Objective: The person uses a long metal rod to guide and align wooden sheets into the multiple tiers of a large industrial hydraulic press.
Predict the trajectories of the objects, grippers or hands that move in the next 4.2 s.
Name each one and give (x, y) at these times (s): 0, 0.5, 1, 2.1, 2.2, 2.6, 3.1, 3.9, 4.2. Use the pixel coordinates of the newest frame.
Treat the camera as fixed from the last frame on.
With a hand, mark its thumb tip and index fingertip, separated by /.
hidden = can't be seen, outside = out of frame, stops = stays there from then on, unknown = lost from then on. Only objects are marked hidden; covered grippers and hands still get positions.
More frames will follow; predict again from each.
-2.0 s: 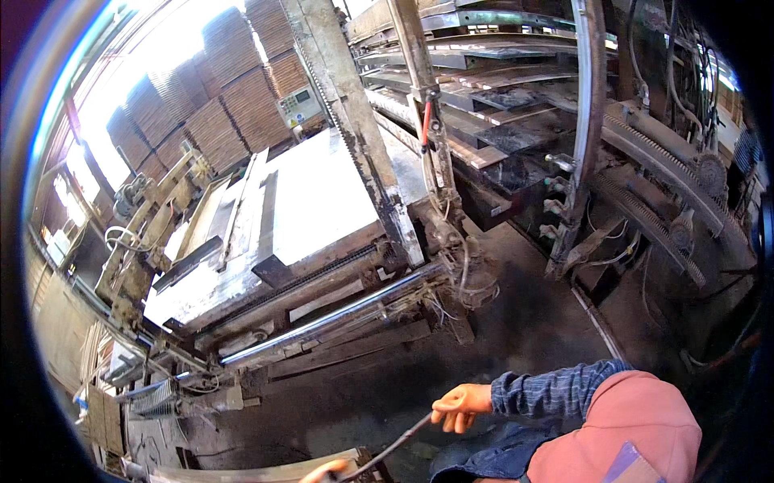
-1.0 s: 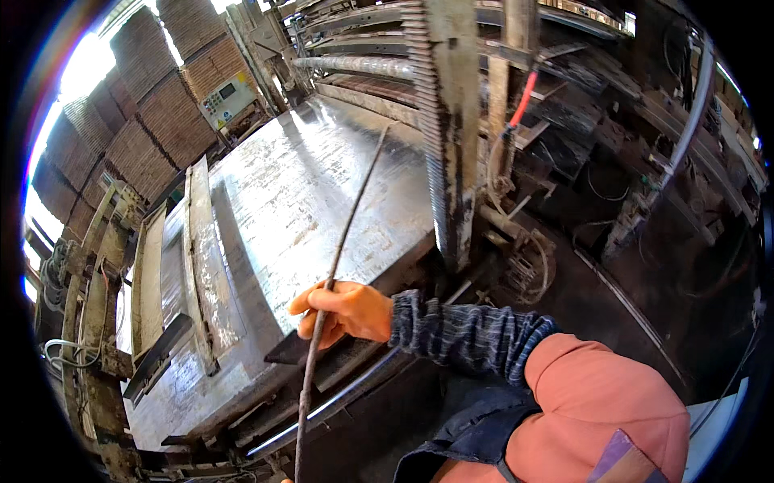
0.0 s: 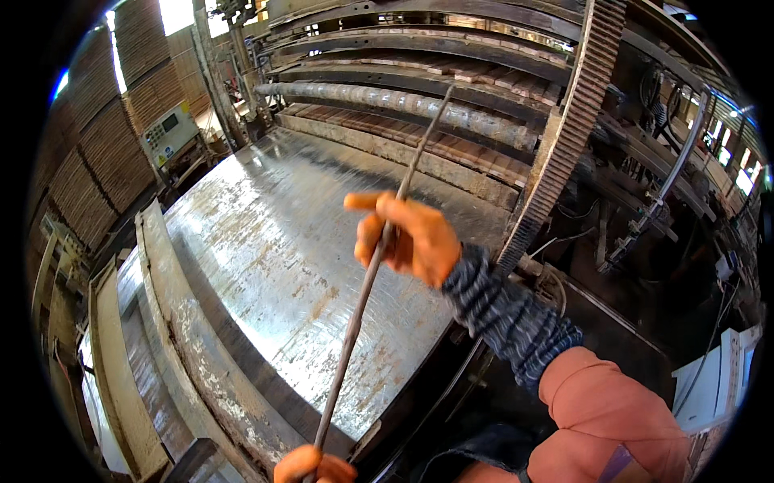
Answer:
long hooked metal rod with T-handle: (389, 227) (430, 142) (434, 129) (442, 122) (444, 113) (419, 104) (468, 97) (475, 100) (482, 93)
left hand: (330, 472)/(334, 463) (396, 280)/(394, 251) (417, 249)/(415, 225) (414, 230)/(425, 211) (419, 210)/(428, 192) (398, 157)/(403, 126) (449, 136)/(457, 108) (455, 145)/(458, 142) (466, 132)/(470, 131)
right hand: (389, 199)/(353, 207) (428, 117)/(426, 119) (426, 113)/(426, 112) (449, 93)/(441, 99) (446, 86)/(441, 90) (414, 98)/(423, 99) (467, 92)/(475, 94) (491, 103)/(494, 98) (491, 96)/(494, 88)

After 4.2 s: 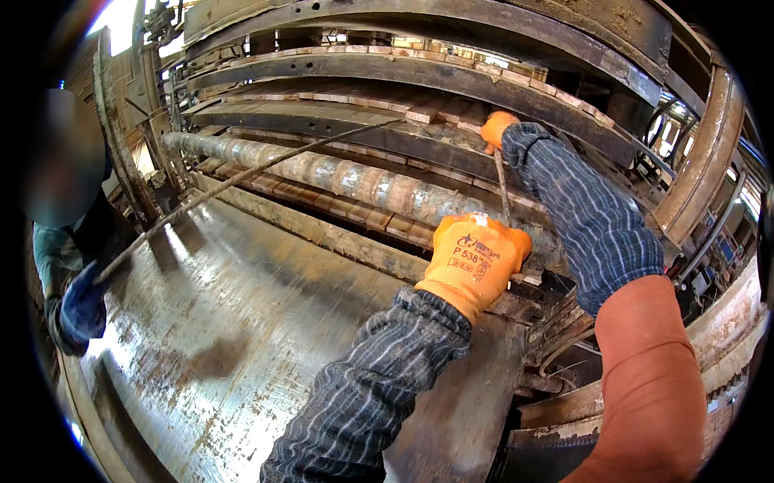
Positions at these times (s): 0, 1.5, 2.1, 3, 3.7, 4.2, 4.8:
long hooked metal rod with T-handle: (498, 159) (427, 188) (433, 273) (441, 282) (470, 254) (477, 281) (498, 186)
left hand: (506, 257)/(507, 252) (383, 362)/(385, 327) outside outside (461, 444)/(486, 423) (471, 466)/(476, 454) (507, 313)/(522, 292)
right hand: (491, 152)/(493, 140) (423, 130)/(414, 139) (408, 209)/(405, 214) (423, 218)/(414, 215) (431, 205)/(449, 206) (443, 189)/(436, 198) (483, 160)/(487, 158)

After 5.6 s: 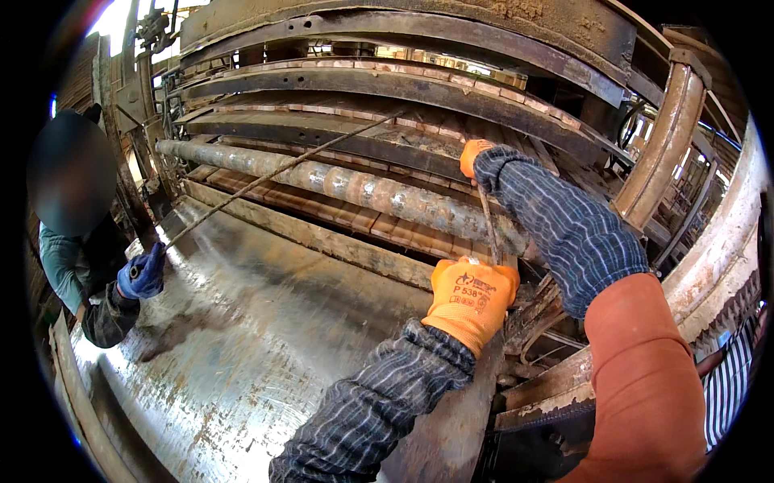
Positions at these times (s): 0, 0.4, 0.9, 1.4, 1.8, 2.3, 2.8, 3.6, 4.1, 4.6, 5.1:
long hooked metal rod with T-handle: (480, 187) (479, 176) (474, 167) (466, 174) (463, 182) (400, 204) (458, 282) (550, 320) (544, 319) (563, 330) (547, 327)
left hand: (492, 293)/(497, 287) (490, 274)/(493, 269) (483, 248)/(489, 240) (482, 283)/(486, 275) (466, 290)/(474, 275) (338, 423)/(343, 402) outside outside outside outside outside
right hand: (472, 175)/(478, 168) (474, 169)/(479, 157) (476, 155)/(476, 150) (467, 165)/(469, 164) (451, 160)/(458, 156) (397, 161)/(396, 164) (431, 226)/(421, 218) (523, 257)/(516, 242) (516, 248)/(516, 242) (548, 265)/(539, 254) (535, 262)/(529, 248)

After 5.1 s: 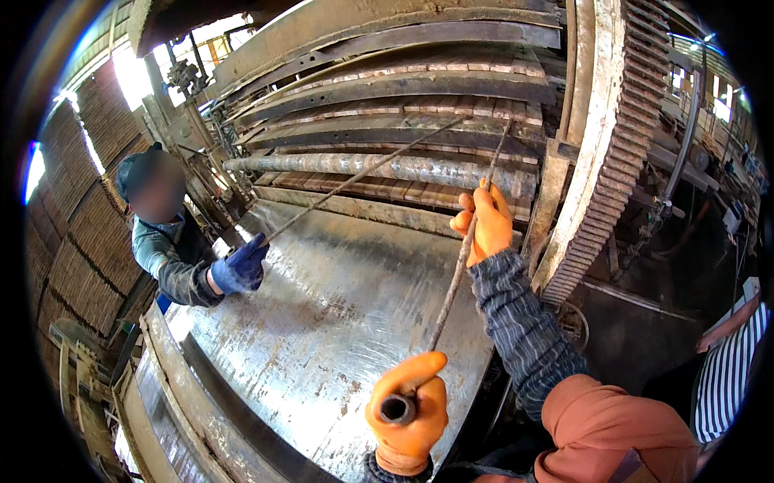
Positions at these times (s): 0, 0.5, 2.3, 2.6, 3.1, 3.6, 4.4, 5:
long hooked metal rod with T-handle: (472, 227) (471, 225) (485, 237) (492, 244) (430, 303) (395, 384) (625, 267) (612, 256)
left hand: (430, 387)/(426, 366) (439, 384)/(436, 363) (448, 385)/(448, 367) (447, 381)/(449, 363) (455, 470)/(451, 451) outside/(510, 479) (606, 423)/(614, 414) (620, 401)/(626, 385)
right hand: (481, 189)/(479, 181) (476, 186)/(473, 179) (492, 201)/(490, 190) (496, 203)/(495, 192) (422, 263)/(415, 235) (418, 430)/(389, 394) (659, 379)/(639, 390) (651, 324)/(633, 337)

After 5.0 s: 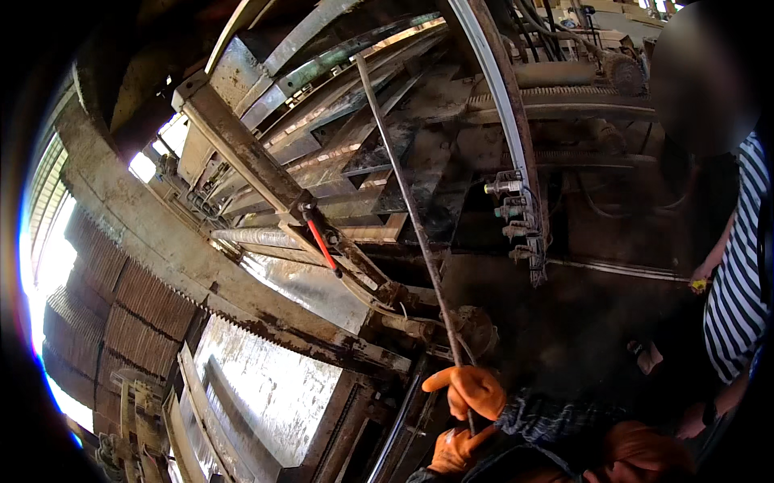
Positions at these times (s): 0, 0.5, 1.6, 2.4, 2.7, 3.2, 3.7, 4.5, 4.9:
long hooked metal rod with T-handle: (435, 280) (393, 303) (244, 448) (240, 334) (250, 301) (251, 269) (262, 271) (262, 278) (246, 292)
left hand: (485, 444)/(496, 427) (483, 448)/(478, 427) outside (279, 420)/(269, 405) (263, 375)/(260, 362) (258, 357)/(256, 343) (263, 344)/(263, 335) (263, 351)/(262, 339) (251, 366)/(244, 352)
right hand: (456, 377)/(427, 386) (414, 356)/(398, 372) outside (235, 305)/(241, 308) (253, 263)/(254, 265) (258, 250)/(269, 234) (268, 240)/(279, 229) (268, 248)/(278, 238) (251, 268)/(258, 253)

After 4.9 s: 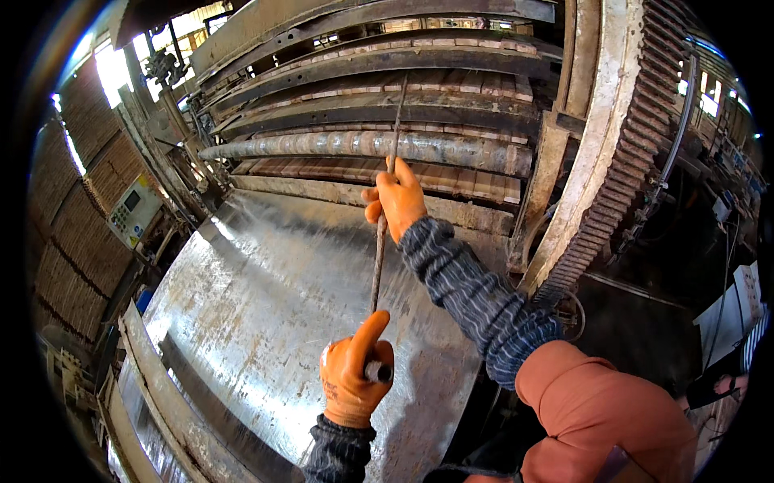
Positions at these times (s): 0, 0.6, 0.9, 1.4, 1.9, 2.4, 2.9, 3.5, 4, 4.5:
long hooked metal rod with T-handle: (386, 205) (409, 189) (417, 187) (418, 196) (426, 202) (357, 293) (487, 303) (453, 206) (435, 148) (424, 166)
left hand: (378, 346)/(383, 319) (414, 335)/(424, 314) (420, 341)/(426, 321) (422, 363)/(429, 338) (434, 374)/(444, 351) (507, 451)/(511, 424) (537, 469)/(550, 439) (464, 357)/(463, 327) (433, 190)/(434, 172) (422, 243)/(409, 211)
right hand: (382, 173)/(385, 157) (402, 164)/(401, 154) (410, 170)/(412, 157) (407, 183)/(407, 168) (420, 185)/(416, 173) (401, 345)/(364, 307) (495, 330)/(469, 302) (453, 174)/(445, 164) (437, 118)/(435, 117) (424, 136)/(417, 138)

